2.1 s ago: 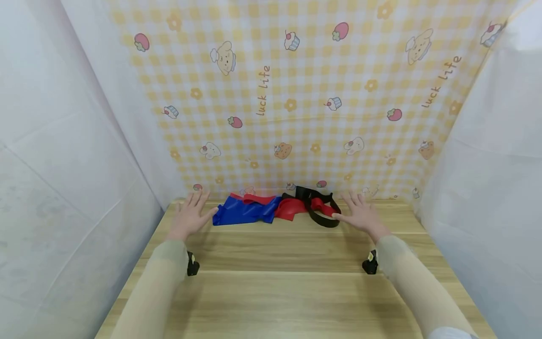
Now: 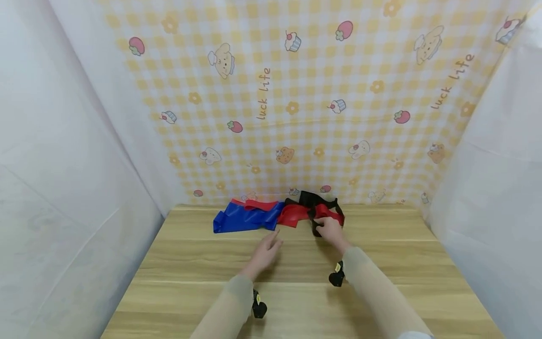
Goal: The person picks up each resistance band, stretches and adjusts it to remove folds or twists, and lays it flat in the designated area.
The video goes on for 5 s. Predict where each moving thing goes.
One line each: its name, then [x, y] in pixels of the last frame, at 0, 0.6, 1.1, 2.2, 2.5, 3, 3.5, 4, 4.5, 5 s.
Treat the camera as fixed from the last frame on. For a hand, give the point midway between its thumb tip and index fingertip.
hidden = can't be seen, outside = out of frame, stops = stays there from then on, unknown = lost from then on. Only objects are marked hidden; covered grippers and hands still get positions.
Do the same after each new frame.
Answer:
black resistance band: [312, 207] [310, 218] [313, 218] [315, 225] [315, 224] [309, 228] [309, 228] [308, 229] [316, 230] [310, 222]
left hand: [278, 234] [283, 237] [301, 241] [296, 246] [294, 247] [294, 251] [293, 252] [293, 252] [288, 247] [265, 230]
right hand: [314, 226] [308, 245] [306, 253] [318, 244] [332, 226] [342, 213] [336, 211] [335, 214] [341, 209] [351, 214]

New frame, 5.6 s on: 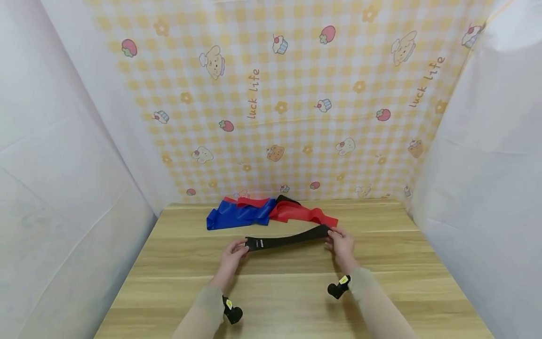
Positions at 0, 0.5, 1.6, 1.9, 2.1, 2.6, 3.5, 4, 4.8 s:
black resistance band: [288, 240] [287, 248] [277, 250] [271, 250] [266, 250] [264, 251] [264, 258] [263, 259] [256, 260]
left hand: [244, 245] [242, 251] [240, 263] [236, 273] [236, 277] [242, 291] [248, 304] [249, 303] [247, 312]
right hand: [328, 232] [325, 239] [309, 224] [300, 219] [294, 216] [281, 213] [269, 216] [268, 213] [259, 214]

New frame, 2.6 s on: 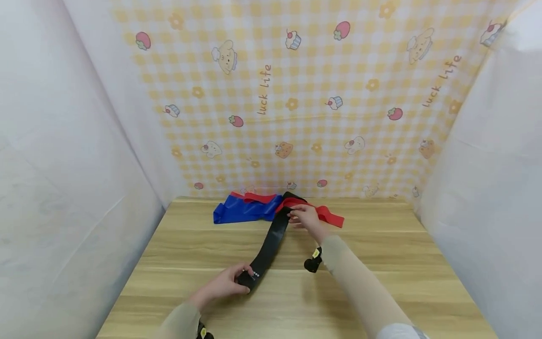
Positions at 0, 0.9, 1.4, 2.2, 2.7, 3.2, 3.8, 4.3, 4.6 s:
black resistance band: [270, 248] [269, 254] [269, 255] [262, 255] [260, 257] [258, 259] [254, 262] stops
left hand: [248, 286] [254, 299] [255, 298] [252, 306] stops
right hand: [288, 210] [276, 213] [275, 210] [266, 211] [262, 214] [261, 217] [258, 224] [257, 228] [258, 229]

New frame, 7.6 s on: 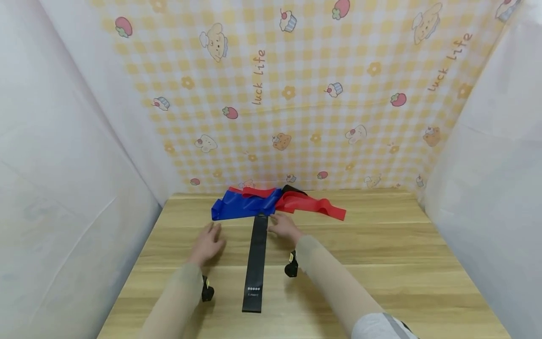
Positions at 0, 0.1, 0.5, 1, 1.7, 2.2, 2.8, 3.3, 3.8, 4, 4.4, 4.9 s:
blue resistance band: [244, 209] [244, 209] [244, 209] [244, 209] [244, 209] [245, 206] [251, 205] [263, 240] [260, 257] stops
left hand: [217, 232] [218, 230] [218, 226] [217, 224] [211, 218] [208, 196] [206, 199] [211, 234] [210, 259] [210, 266] [210, 267] [206, 262]
right hand: [266, 222] [265, 222] [264, 221] [264, 222] [264, 220] [267, 203] [290, 202] [310, 234] [305, 259] stops

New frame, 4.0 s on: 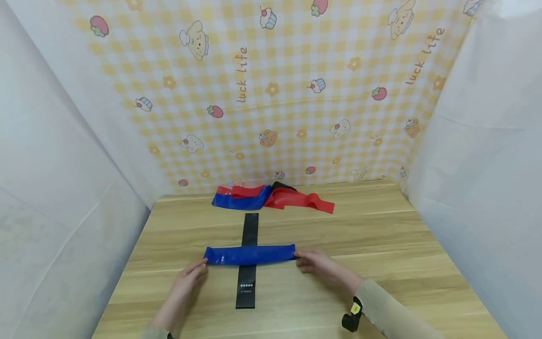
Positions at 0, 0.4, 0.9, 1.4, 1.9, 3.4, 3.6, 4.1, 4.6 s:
blue resistance band: [251, 255] [251, 255] [251, 255] [251, 254] [251, 254] [262, 248] [262, 248] [266, 249] [267, 246]
left hand: [201, 265] [201, 267] [197, 262] [200, 255] [201, 255] [219, 261] [222, 269] [230, 283] [238, 288]
right hand: [294, 257] [294, 254] [293, 254] [292, 256] [292, 253] [301, 226] [300, 220] [295, 212] [292, 206]

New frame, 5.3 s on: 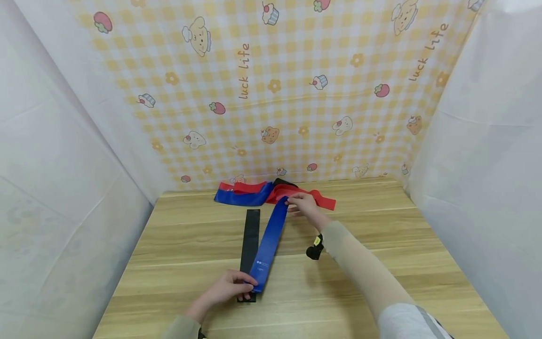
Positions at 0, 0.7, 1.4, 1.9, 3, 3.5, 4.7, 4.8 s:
left hand: [251, 290] [258, 293] [263, 295] stops
right hand: [285, 199] [278, 200] [274, 202] [271, 203] [270, 209] [270, 211] [266, 215] [265, 216]

